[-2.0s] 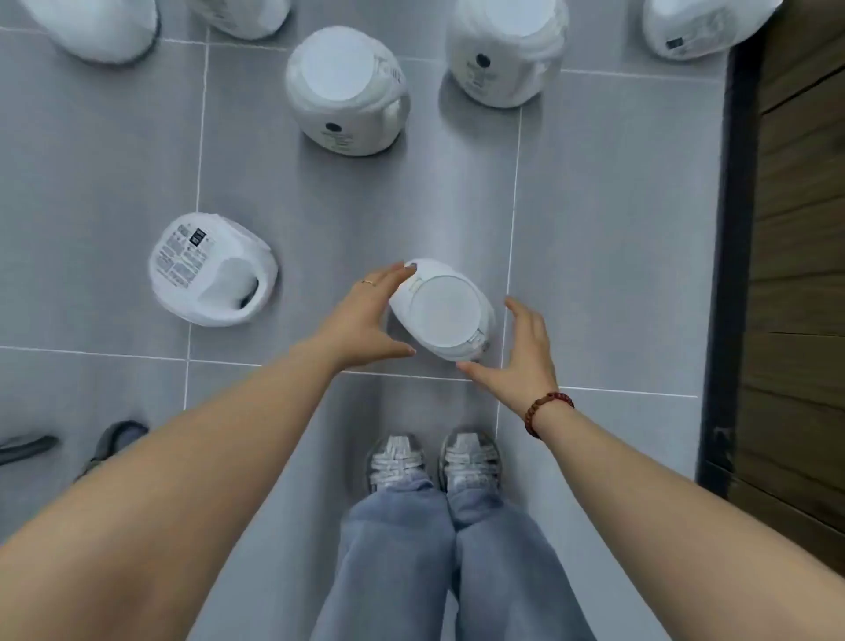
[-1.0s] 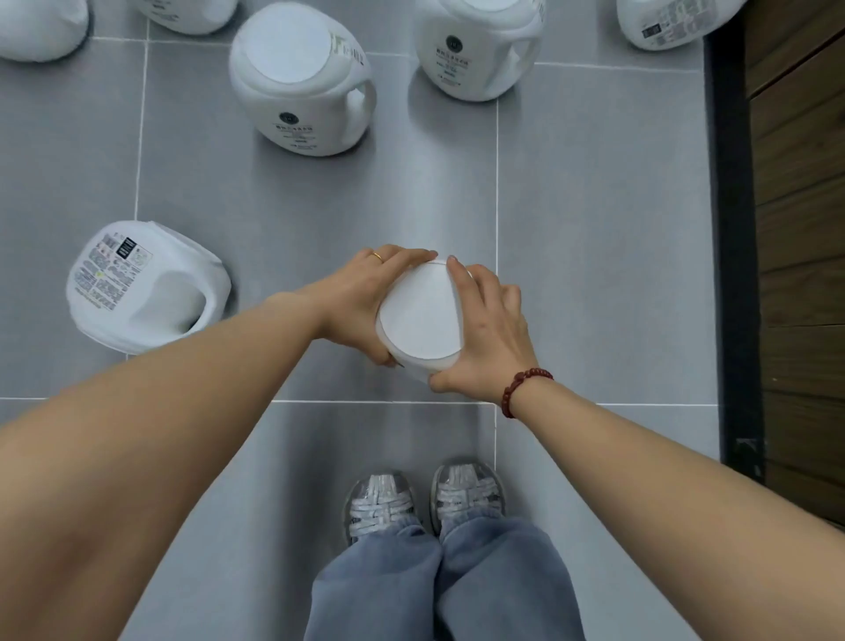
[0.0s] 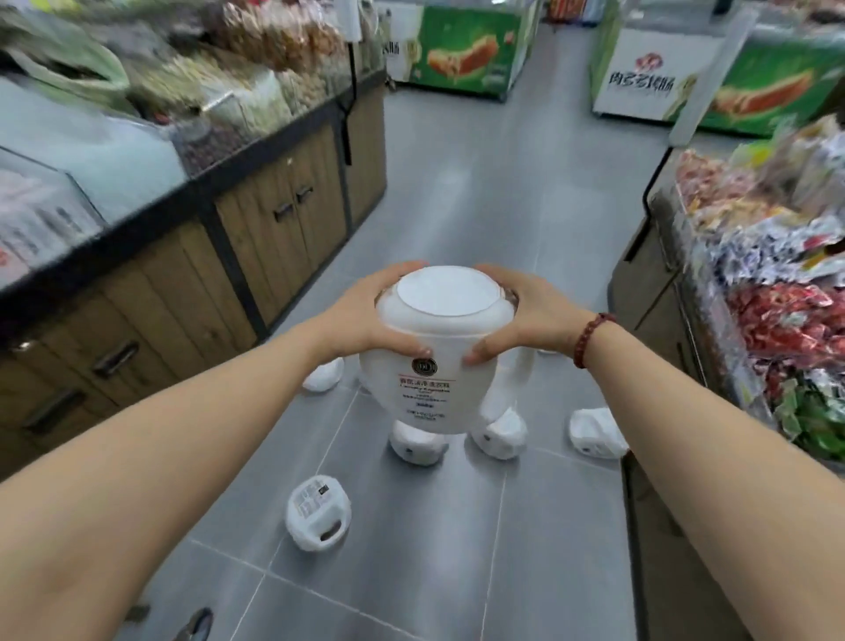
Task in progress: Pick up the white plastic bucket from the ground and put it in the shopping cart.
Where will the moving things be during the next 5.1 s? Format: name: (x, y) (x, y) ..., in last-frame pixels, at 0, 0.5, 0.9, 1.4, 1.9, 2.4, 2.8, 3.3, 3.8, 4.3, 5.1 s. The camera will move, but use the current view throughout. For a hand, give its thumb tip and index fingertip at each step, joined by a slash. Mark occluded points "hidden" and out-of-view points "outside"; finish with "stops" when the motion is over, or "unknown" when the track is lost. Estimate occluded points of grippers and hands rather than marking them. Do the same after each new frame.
white plastic detergent bucket: (444, 350) (231, 298) outside hidden hidden outside outside outside outside outside outside
left hand: (428, 353)/(428, 270) (186, 311)/(148, 171) unknown
right hand: (470, 359)/(457, 292) (269, 296)/(196, 172) unknown

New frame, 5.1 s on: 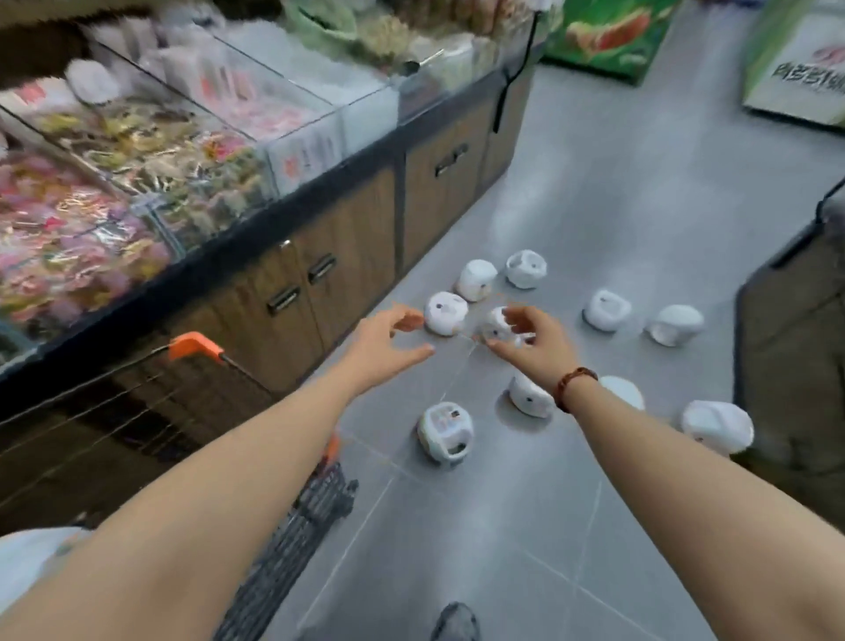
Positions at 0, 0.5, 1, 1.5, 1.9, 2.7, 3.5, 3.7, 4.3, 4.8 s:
white plastic detergent bucket: (446, 432) (446, 432) (446, 432) (446, 432) (448, 431) (452, 428) (478, 219) (483, 164) (304, 160) (26, 377)
left hand: (431, 353)/(422, 325) (505, 352)/(499, 329) (468, 319)/(463, 307) (449, 372)/(445, 363) (446, 410)/(437, 399) (454, 401)/(442, 393) (483, 201)/(448, 192) (487, 153)/(446, 136) (309, 146)/(217, 127) outside
right hand: (487, 342)/(500, 318) (567, 370)/(576, 348) (508, 330)/(515, 320) (485, 393)/(492, 388) (465, 436)/(483, 429) (477, 432)/(477, 414) (527, 218)/(517, 186) (538, 156)/(528, 117) (378, 122)/(345, 61) (102, 309)/(4, 267)

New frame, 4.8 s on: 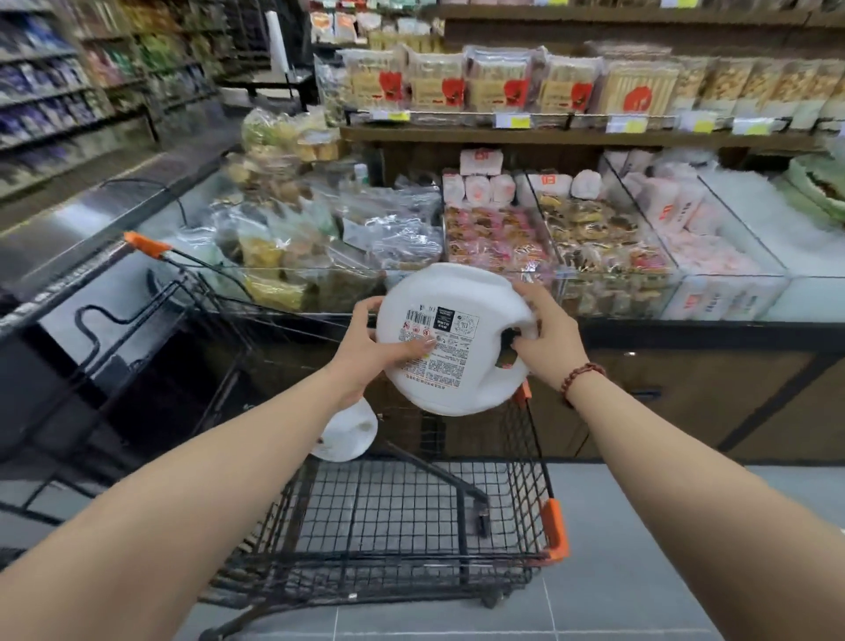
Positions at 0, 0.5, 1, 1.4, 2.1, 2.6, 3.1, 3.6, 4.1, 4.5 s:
white plastic detergent bucket: (454, 338) (419, 362) (423, 404) (420, 428) (424, 440) (432, 445) (432, 445) hidden hidden hidden
left hand: (435, 345)/(394, 303) (393, 364)/(370, 327) (408, 411)/(384, 374) (413, 427)/(384, 397) (411, 444)/(390, 404) (415, 396)/(414, 380) (542, 364)/(542, 351) outside outside outside
right hand: (526, 335)/(507, 286) (464, 350)/(456, 333) (456, 384)/(445, 357) (449, 411)/(441, 387) (440, 431)/(439, 395) (467, 387)/(463, 375) (600, 395)/(604, 384) outside outside outside

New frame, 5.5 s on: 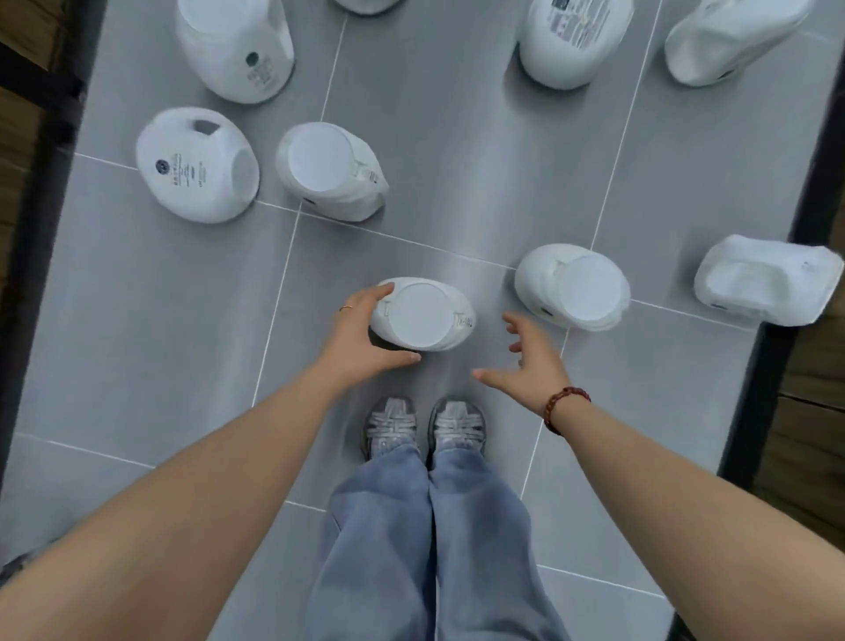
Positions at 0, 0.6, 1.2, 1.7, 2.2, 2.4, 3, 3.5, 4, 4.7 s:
white plastic detergent bucket: (422, 315) (427, 316) (420, 297) hidden hidden hidden hidden hidden hidden hidden
left hand: (418, 359)/(391, 288) (414, 354)/(421, 275) (405, 343)/(403, 254) unknown
right hand: (472, 371)/(501, 313) (434, 351)/(459, 283) (431, 348)/(441, 254) unknown

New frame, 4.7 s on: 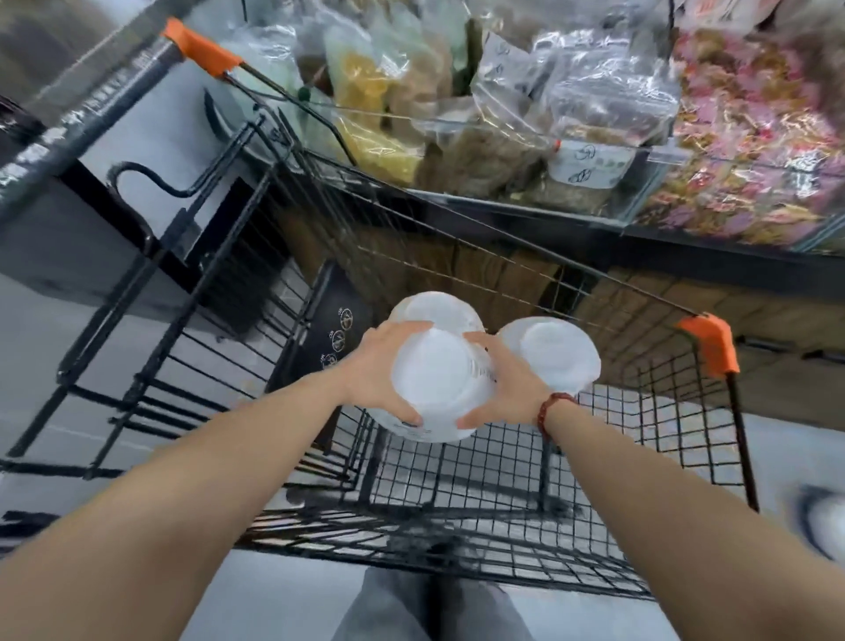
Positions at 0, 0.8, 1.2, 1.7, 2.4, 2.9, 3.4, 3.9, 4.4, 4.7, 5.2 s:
white plastic detergent bucket: (433, 381) (429, 387) (431, 386) (556, 510) stops
left hand: (423, 420)/(428, 323) (412, 419)/(423, 348) (414, 421)/(421, 345) (506, 347)/(513, 315) outside outside outside outside outside outside outside
right hand: (453, 424)/(461, 336) (431, 415)/(450, 357) (437, 418)/(456, 359) (551, 368)/(572, 341) outside outside outside outside outside outside outside

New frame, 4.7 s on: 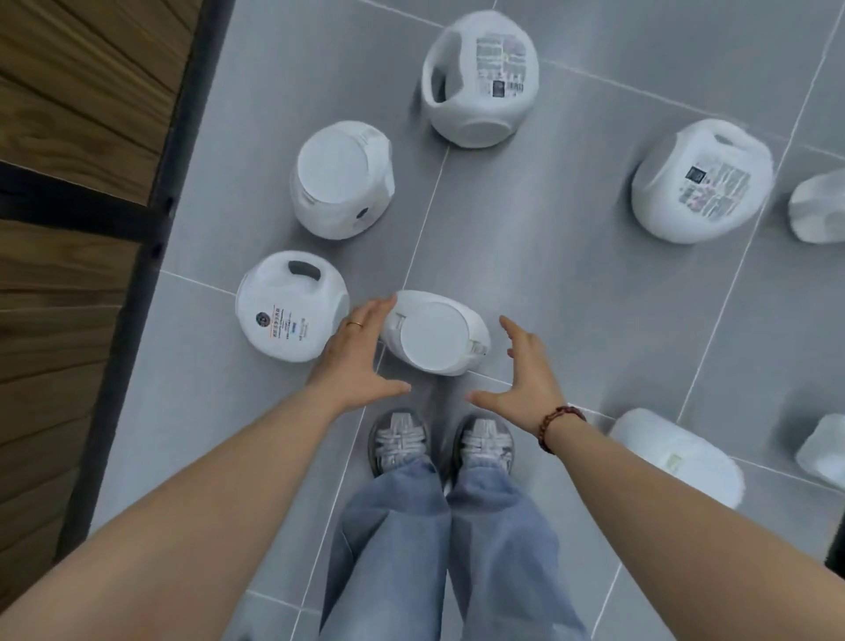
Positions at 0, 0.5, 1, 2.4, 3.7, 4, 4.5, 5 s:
white plastic detergent bucket: (436, 333) (434, 335) (441, 323) hidden hidden hidden hidden outside
left hand: (409, 385)/(392, 294) (425, 359)/(426, 288) (420, 360)/(419, 276) unknown
right hand: (465, 394)/(501, 317) (438, 374)/(471, 302) (454, 367)/(467, 280) unknown

